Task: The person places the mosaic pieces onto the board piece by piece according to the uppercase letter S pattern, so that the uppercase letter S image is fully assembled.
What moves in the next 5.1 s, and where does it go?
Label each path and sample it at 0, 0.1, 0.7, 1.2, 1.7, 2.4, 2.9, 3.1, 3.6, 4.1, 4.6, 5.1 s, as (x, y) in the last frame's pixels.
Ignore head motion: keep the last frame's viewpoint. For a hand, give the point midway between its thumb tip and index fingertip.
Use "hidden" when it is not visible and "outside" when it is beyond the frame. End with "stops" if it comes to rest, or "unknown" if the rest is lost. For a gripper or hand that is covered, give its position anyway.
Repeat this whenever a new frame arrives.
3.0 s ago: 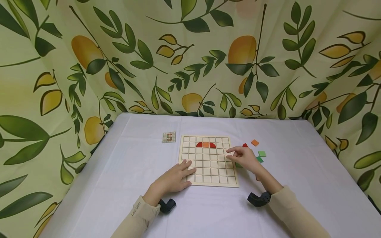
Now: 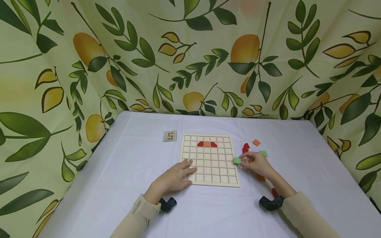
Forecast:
light green square tile: (237, 160) (236, 160) (226, 159) (220, 158) (215, 155) (208, 152) (203, 152) (202, 151) stops
right hand: (242, 163) (241, 163) (231, 162) (224, 161) (219, 158) (211, 155) (207, 154) (206, 153) stops

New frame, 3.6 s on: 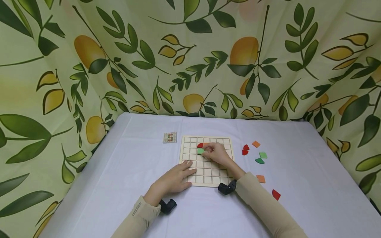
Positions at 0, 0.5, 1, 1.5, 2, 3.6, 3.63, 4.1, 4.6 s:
right hand: (204, 152) (203, 152) (203, 152) (204, 152) (208, 155) (232, 160) (232, 160) (242, 160) (248, 162)

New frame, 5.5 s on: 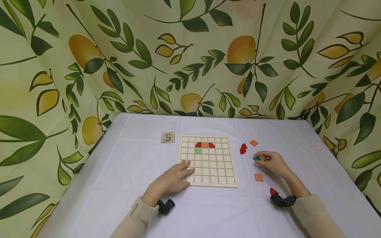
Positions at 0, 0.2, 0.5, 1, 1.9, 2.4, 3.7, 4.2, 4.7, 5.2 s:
dark green quarter-circle tile: (257, 159) (257, 159) (258, 159) (256, 160) (256, 160) (252, 159) (238, 159) (233, 160) (226, 160) (221, 159)
right hand: (258, 160) (259, 160) (261, 161) (262, 163) (261, 164) (258, 162) (242, 162) (237, 163) (231, 162) (225, 162)

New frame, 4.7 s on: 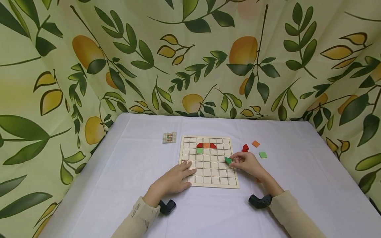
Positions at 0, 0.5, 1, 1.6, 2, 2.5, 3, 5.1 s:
dark green quarter-circle tile: (228, 161) (223, 160) (216, 159) (212, 158) (207, 158) (204, 157) (201, 157) (200, 156)
right hand: (232, 163) (227, 163) (220, 162) (215, 161) (210, 161) (207, 161) (205, 160) (203, 159)

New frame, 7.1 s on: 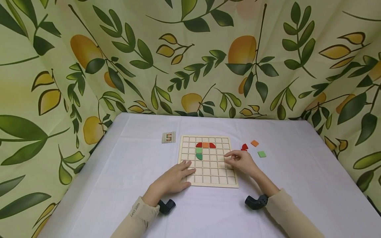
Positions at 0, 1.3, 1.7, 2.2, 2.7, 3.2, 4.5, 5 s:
orange square tile: (260, 177) (260, 177) (260, 177) (260, 177) (260, 177) (259, 177) (255, 173) (250, 170)
right hand: (227, 161) (250, 166) (255, 168) (261, 173) (264, 178) (264, 180) (261, 176) (255, 173)

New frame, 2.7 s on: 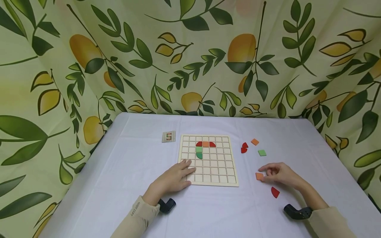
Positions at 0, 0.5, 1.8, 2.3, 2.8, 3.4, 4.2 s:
orange square tile: (260, 176) (259, 176) (255, 172) (250, 169) (242, 167) (233, 166) (224, 164)
right hand: (264, 177) (264, 179) (261, 175) (255, 172) (248, 170) (238, 169) (229, 166)

